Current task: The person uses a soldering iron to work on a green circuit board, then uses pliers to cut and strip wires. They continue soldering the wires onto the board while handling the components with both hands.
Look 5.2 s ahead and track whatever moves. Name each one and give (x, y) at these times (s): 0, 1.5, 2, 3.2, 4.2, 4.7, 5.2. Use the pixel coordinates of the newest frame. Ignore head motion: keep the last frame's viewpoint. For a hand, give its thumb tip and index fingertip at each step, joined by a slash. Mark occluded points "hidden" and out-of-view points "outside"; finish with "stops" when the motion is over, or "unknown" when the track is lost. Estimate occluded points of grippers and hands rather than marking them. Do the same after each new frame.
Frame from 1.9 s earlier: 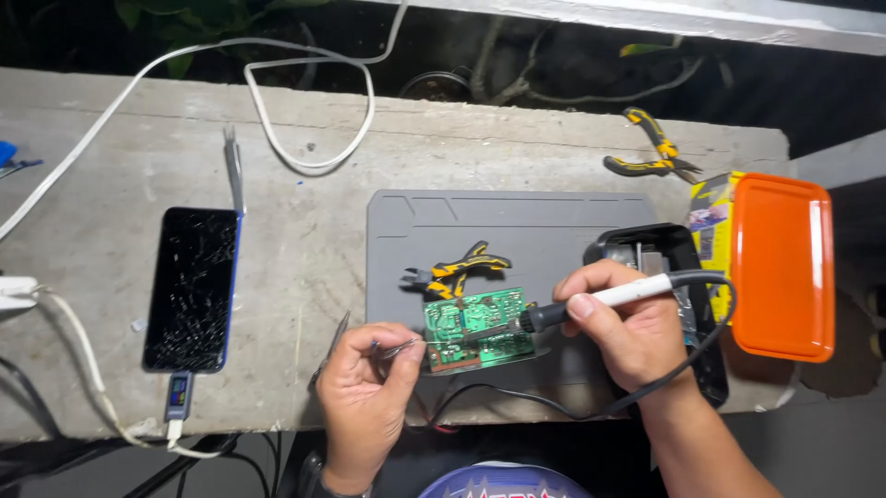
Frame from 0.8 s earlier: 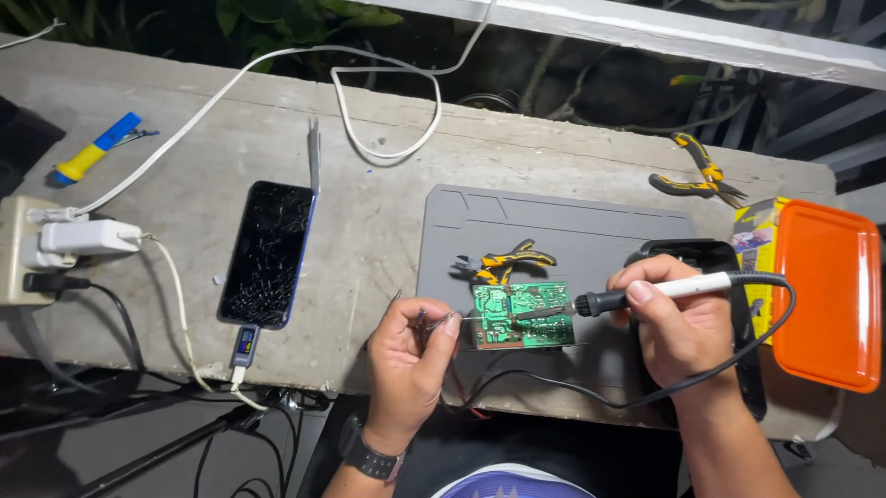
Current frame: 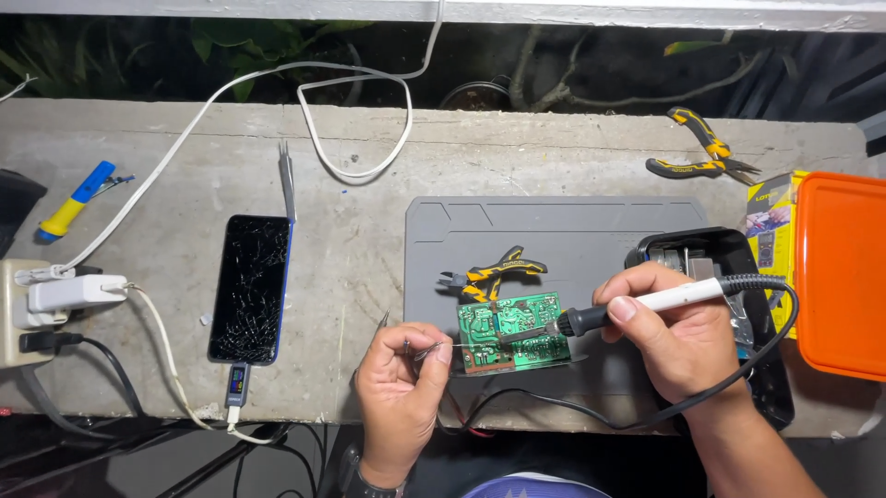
white and black soldering iron: (609, 317) (605, 316) (606, 316) (612, 315) (654, 334) (668, 334) (678, 339)
tangled piece of solder wire: (418, 354) (425, 355) (424, 355) (424, 350) (422, 344) (388, 326) (388, 335)
left hand: (443, 348)/(431, 349) (448, 350)/(436, 351) (450, 351)/(438, 350) (442, 348)/(430, 347) (440, 340)/(430, 341) (397, 332)/(390, 335) (406, 341)/(393, 340)
right hand: (615, 300)/(604, 305) (610, 303)/(599, 306) (611, 303)/(601, 306) (621, 305)/(611, 301) (671, 332)/(655, 317) (685, 332)/(666, 318) (698, 335)/(679, 316)

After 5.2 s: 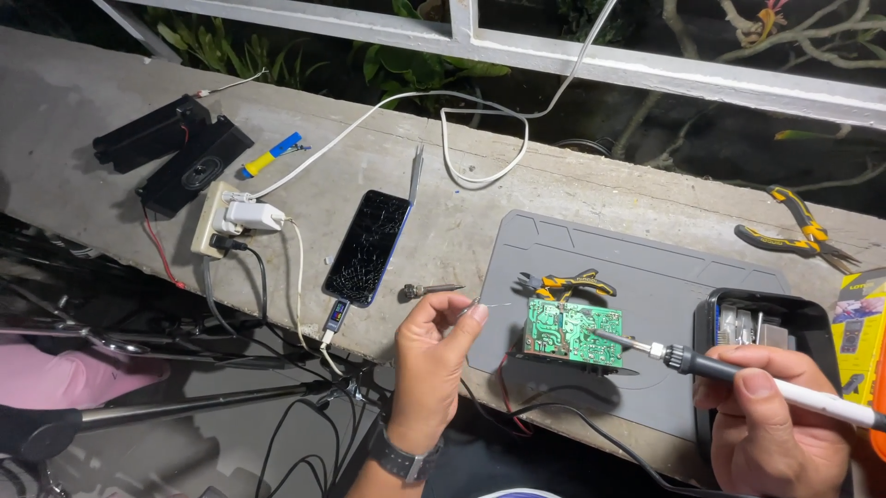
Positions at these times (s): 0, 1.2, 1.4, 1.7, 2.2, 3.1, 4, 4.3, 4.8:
white and black soldering iron: (727, 373) (593, 363) (634, 358) (736, 344) (743, 360) (660, 424) (535, 398) (509, 375) (589, 411)
tangled piece of solder wire: (460, 315) (519, 374) (553, 366) (653, 338) stops
spare metal soldering tip with collar: (424, 290) (424, 290) (424, 290) (424, 290) (424, 290) (424, 290) (424, 290) (424, 290) (423, 326)
small blue component with wire leads: hidden (486, 415) (489, 408) (493, 397) (511, 416) hidden (377, 367) (395, 353) (347, 432)
left hand: (481, 311)/(471, 306) (494, 366)/(511, 354) (496, 412)/(512, 353) (477, 417)/(504, 350) (470, 364)/(533, 356) (533, 405)/(572, 349) (376, 385)/(378, 380) (417, 352)/(419, 341) (433, 334)/(419, 306)
right hand: (747, 372)/(732, 355) (551, 388)/(559, 379) (583, 378)/(597, 368) (682, 347)/(692, 340) (697, 369)/(703, 363) (577, 457)/(610, 449) (544, 455)/(518, 366) (508, 439)/(474, 375) outside/(611, 416)

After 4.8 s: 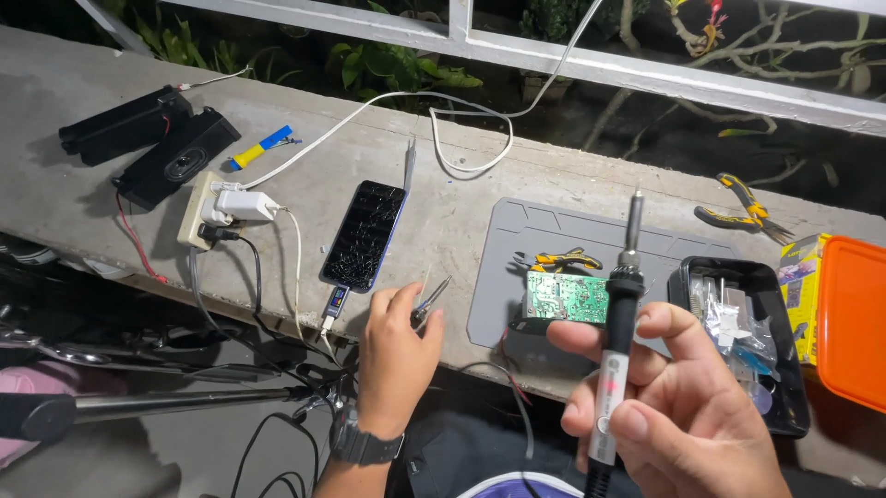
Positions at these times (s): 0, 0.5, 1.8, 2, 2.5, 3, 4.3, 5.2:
white and black soldering iron: (619, 332) (532, 253) (455, 291) (458, 293) (446, 283) stops
yellow and black wire cutters: (545, 263) (545, 263) (545, 263) (545, 263) (545, 263) (545, 263) (551, 259) (672, 352)
spare metal soldering tip with collar: (429, 303) (410, 314) (418, 299) (413, 283) stops
small blue component with wire leads: (371, 398) outside hidden hidden hidden (404, 337) (540, 327) (526, 324)
left hand: (437, 313)/(422, 287) outside (411, 318)/(404, 293) (424, 303)/(405, 302) (422, 357)/(423, 337) (399, 361)/(414, 351) (526, 340)/(536, 336) (518, 344)/(522, 336)
right hand: (625, 415)/(637, 337) (503, 314)/(512, 236) (431, 326)/(458, 286) (431, 329)/(466, 286) (430, 322)/(443, 309) (436, 327)/(451, 306) (578, 256)/(569, 257) (668, 370)/(641, 367)

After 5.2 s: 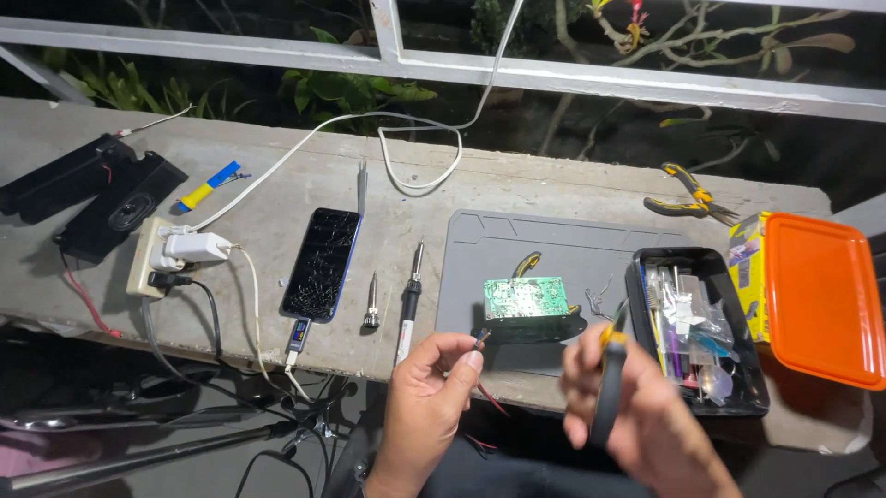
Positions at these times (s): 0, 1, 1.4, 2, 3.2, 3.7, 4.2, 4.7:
green circuit board: (526, 297) (524, 298) (530, 324) (531, 321) (529, 315) stops
yellow and black wire cutters: (612, 353) (575, 304) (580, 338) (587, 339) (586, 332) stops
small blue component with wire leads: (483, 336) (485, 314) (497, 334) (498, 328) (496, 322) stops
left hand: (478, 358)/(481, 349) (476, 324)/(480, 319) (483, 344)/(488, 337) (482, 336)/(490, 333) (481, 324)/(489, 326) stops
right hand: (611, 371)/(592, 369) (557, 321)/(561, 302) (556, 348)/(567, 338) (559, 349)/(569, 329) (559, 342)/(566, 322) stops

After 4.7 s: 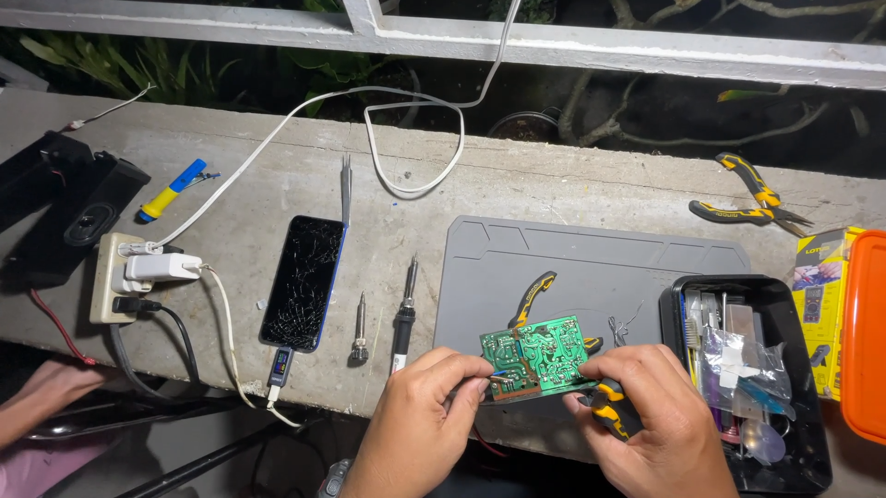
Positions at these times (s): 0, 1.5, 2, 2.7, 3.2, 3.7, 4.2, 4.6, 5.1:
green circuit board: (536, 358) (537, 366) (537, 366) (541, 381) stops
yellow and black wire cutters: (606, 401) (611, 411) (611, 411) (617, 426) (619, 428) (619, 424) (621, 425) (651, 401) (609, 248)
small blue component with wire leads: (498, 373) (503, 381) (505, 382) (509, 394) stops
left hand: (479, 379)/(493, 378) (479, 385)/(496, 382) (479, 386)/(497, 383) (480, 399)/(500, 400) (477, 405)/(502, 404) (478, 405)/(503, 404) (474, 407)/(504, 403) stops
right hand: (572, 398)/(585, 376) (575, 406)/(585, 381) (575, 408)/(586, 384) (579, 428)/(589, 399) (576, 427)/(588, 401) (578, 425)/(589, 398) (580, 426)/(590, 401) (600, 406)/(610, 377) (586, 272)/(605, 248)

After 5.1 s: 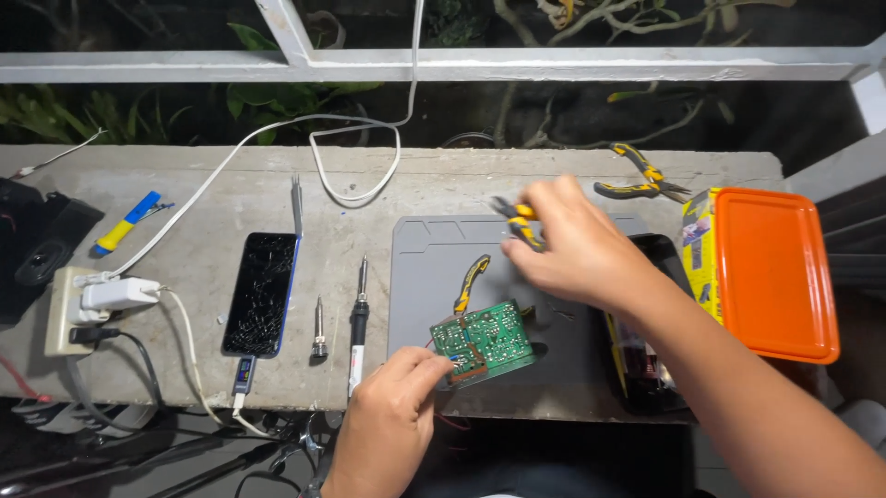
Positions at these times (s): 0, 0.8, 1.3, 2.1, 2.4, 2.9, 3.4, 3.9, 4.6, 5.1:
green circuit board: (482, 343) (481, 345) (480, 343) (479, 341) (479, 340) (477, 341) (476, 340) (477, 343) (468, 332) (457, 322)
yellow and black wire cutters: (523, 221) (501, 233) stops
small blue component with wire leads: (455, 360) (458, 359) hidden hidden hidden hidden (440, 361) (449, 356) (425, 348) (422, 343)
left hand: (426, 382)/(452, 365) (415, 391)/(453, 367) (423, 391)/(449, 378) (425, 384)/(449, 375) (420, 388)/(448, 373) (426, 384)/(446, 378) (443, 370)/(442, 350) (435, 367)/(439, 354) (421, 357)/(422, 341) (419, 355)/(416, 339)
right hand: (507, 243)/(522, 223) (510, 325)/(505, 292) (486, 399)/(475, 368) (487, 382)/(464, 367) (496, 377)/(467, 373) (478, 388)/(465, 366) (483, 384)/(462, 365) (558, 322)/(567, 314) (556, 322)/(580, 327) (558, 311)/(558, 307)

